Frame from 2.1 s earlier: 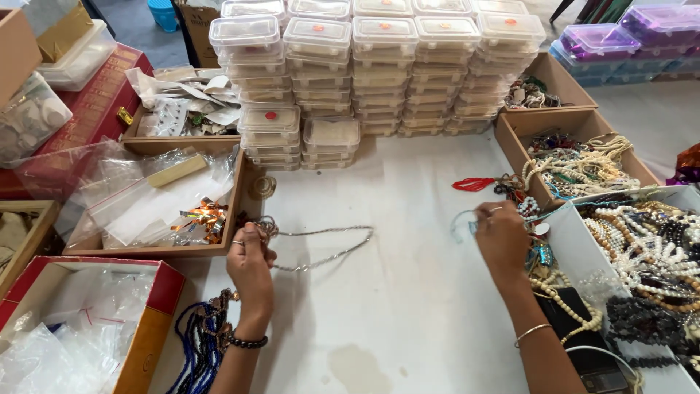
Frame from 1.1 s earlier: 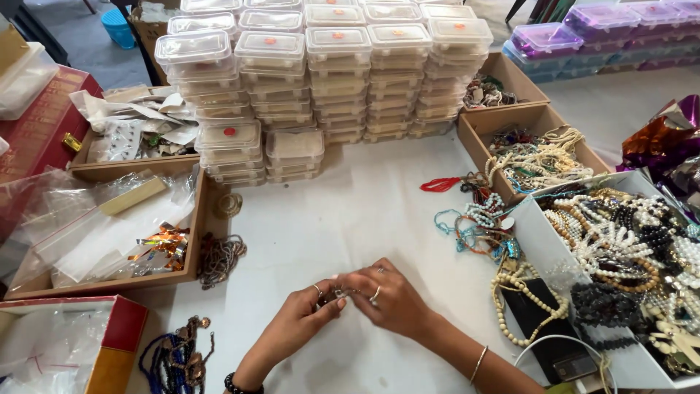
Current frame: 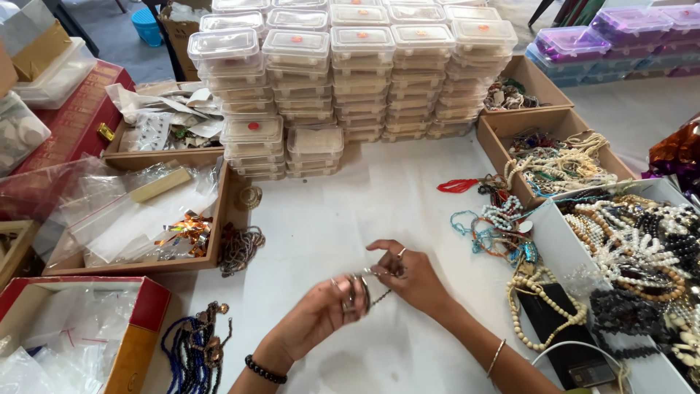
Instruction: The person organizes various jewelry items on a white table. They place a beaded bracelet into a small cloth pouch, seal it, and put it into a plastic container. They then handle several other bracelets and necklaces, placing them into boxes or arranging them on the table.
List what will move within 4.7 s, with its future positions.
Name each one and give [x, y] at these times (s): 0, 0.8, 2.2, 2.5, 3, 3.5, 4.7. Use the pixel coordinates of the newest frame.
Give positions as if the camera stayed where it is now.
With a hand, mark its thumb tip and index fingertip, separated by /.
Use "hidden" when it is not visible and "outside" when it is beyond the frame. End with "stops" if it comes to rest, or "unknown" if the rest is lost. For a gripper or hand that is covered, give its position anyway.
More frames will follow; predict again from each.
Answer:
silver-grey beaded necklace: [363, 289] [355, 275] [290, 194] stops
left hand: [343, 282]/[359, 288] [363, 293]/[359, 259] [348, 267]/[344, 256] [348, 298]/[353, 287] [359, 313]/[366, 303] [347, 303]/[356, 293] [358, 307]/[366, 301]
right hand: [375, 271]/[372, 252] [373, 296]/[375, 280] [400, 238]/[395, 231] [527, 192]/[518, 186] [567, 170]/[566, 161] [550, 162]/[547, 155] [552, 149]/[566, 146]

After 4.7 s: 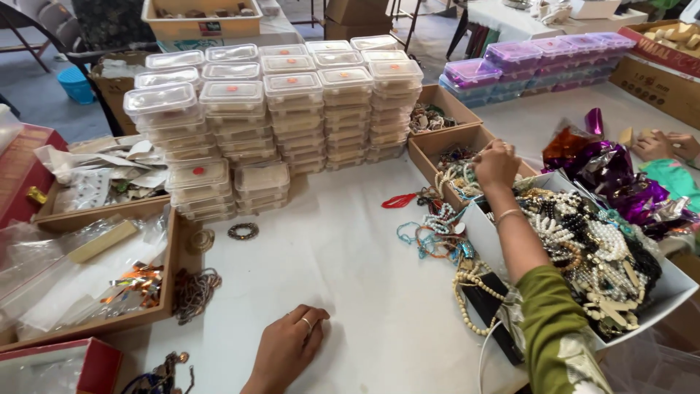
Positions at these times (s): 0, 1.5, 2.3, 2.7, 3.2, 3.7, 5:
green beaded necklace with white tag: [472, 170] [312, 309] [297, 301] [290, 294] [286, 294] [294, 302] [289, 295]
left hand: [317, 328]/[324, 320] [293, 310]/[309, 317] [308, 312]/[309, 311] [295, 305]/[299, 286] [291, 300]/[298, 295] [299, 315]/[299, 305] [297, 309]/[290, 286]
right hand: [469, 162]/[480, 159] [313, 290]/[309, 284] [312, 289]/[290, 276] [309, 295]/[295, 272] [312, 292]/[308, 285] [312, 289]/[306, 286] [303, 303]/[303, 297]

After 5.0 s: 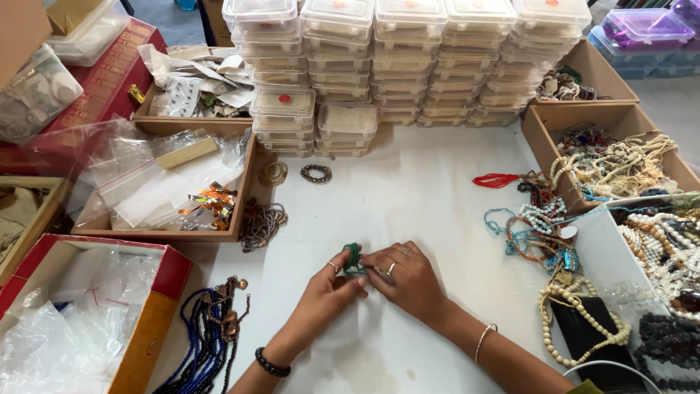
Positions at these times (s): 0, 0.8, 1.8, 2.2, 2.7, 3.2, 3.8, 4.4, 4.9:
green beaded necklace with white tag: [353, 260] [354, 271] [349, 173] stops
cream beaded necklace: hidden hidden hidden hidden [623, 160] [505, 173] [350, 259] [356, 261] [373, 277]
left hand: [359, 279]/[355, 250] [362, 279]/[356, 266] [342, 269]/[335, 243] [343, 274]/[349, 260] [343, 276]/[351, 274] [357, 279]/[350, 255] [295, 251]/[334, 234] [328, 271]/[340, 287] [344, 266]/[367, 275]
right hand: [367, 274]/[368, 267] [367, 275]/[362, 260] [376, 162]/[366, 155] [580, 138]/[575, 124] [633, 136]/[635, 139] [477, 190]/[468, 183] [369, 251]/[373, 251] [376, 245]/[373, 237] [377, 257]/[373, 249]

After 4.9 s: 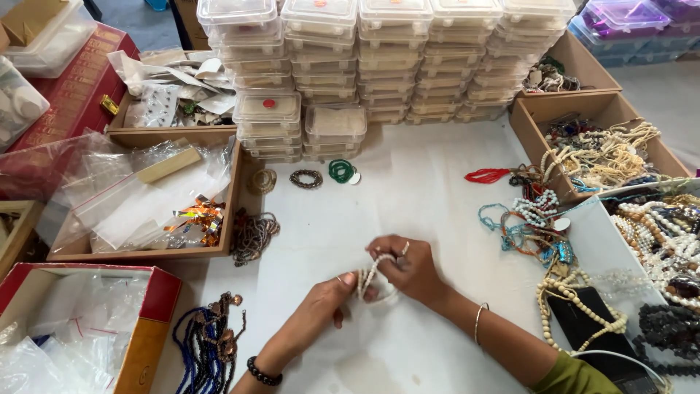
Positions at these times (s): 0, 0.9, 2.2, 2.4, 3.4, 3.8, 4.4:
cream beaded necklace: [374, 280] [347, 265] [324, 274] [288, 230] stops
brown necklace with copper charms: [226, 326] [226, 326] [226, 326] [226, 326] [226, 326] [201, 354] [215, 345]
left hand: [346, 273]/[368, 279] [351, 284]/[343, 260] [330, 274]/[296, 234] [301, 224]/[270, 194] [259, 258]/[252, 237] [322, 292]/[313, 275] [365, 330]/[356, 323]
right hand: [378, 260]/[373, 252] [361, 276]/[360, 264] [360, 271]/[352, 241] [365, 256]/[356, 235] [354, 281]/[348, 275] [338, 278]/[330, 273] [256, 305]/[250, 292]

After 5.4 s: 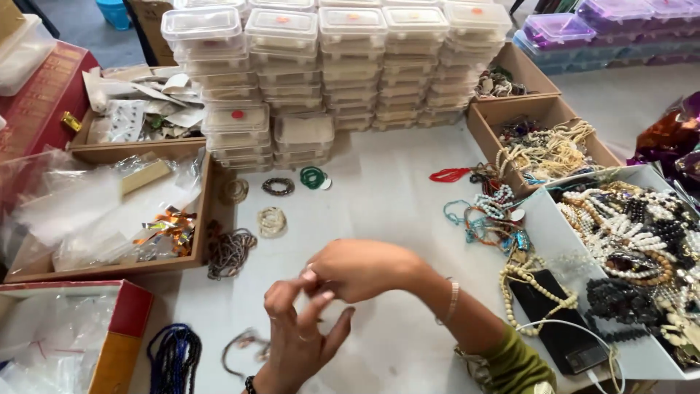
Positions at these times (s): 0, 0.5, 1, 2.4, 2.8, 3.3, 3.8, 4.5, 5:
brown necklace with copper charms: [257, 345] [402, 255] [469, 272] [402, 218] [393, 212] [377, 228] [355, 196] [367, 215] [359, 210]
left hand: [347, 310]/[333, 303] [361, 280]/[354, 244] [410, 281]/[414, 242] [333, 264]/[337, 224] [312, 231]/[321, 212] [316, 233]/[313, 230] [311, 220]/[317, 221] [317, 293]/[315, 262] [312, 295]/[326, 284]
right hand: [331, 298]/[324, 292] [410, 226]/[413, 219] [598, 217]/[597, 205] [491, 152]/[488, 135] [490, 157]/[485, 138] [453, 183]/[447, 177] [420, 194]/[413, 189] [453, 248]/[449, 223] [459, 260]/[449, 247]

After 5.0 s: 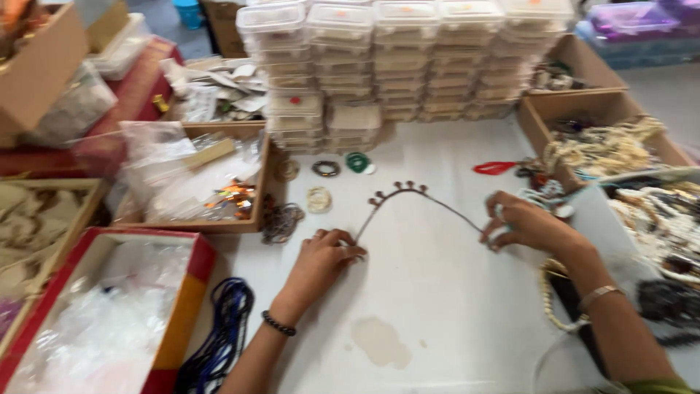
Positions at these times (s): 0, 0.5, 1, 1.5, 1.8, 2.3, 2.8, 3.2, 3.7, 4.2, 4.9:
brown necklace with copper charms: [398, 190] [394, 191] [378, 200] [389, 198] [395, 199] [407, 199] [400, 198] [402, 207] [386, 211] [387, 216] [375, 244]
left hand: [348, 262]/[362, 254] [364, 262]/[364, 260] [373, 279]/[375, 277] [375, 281]/[375, 280] [385, 270]/[385, 266] [433, 178]/[436, 178] [390, 200]/[389, 200] [405, 204]/[406, 205] [409, 191]/[411, 193] [394, 197]/[398, 200] [363, 233]/[366, 226]
right hand: [490, 250]/[481, 237] [391, 243]/[389, 235] [386, 201]/[383, 197] [408, 187]/[405, 181] [412, 189]/[408, 183] [451, 150]/[454, 145] [482, 136]/[487, 129] [482, 141]/[487, 132] [399, 217]/[403, 214] [392, 224]/[399, 222] [407, 247]/[401, 240]

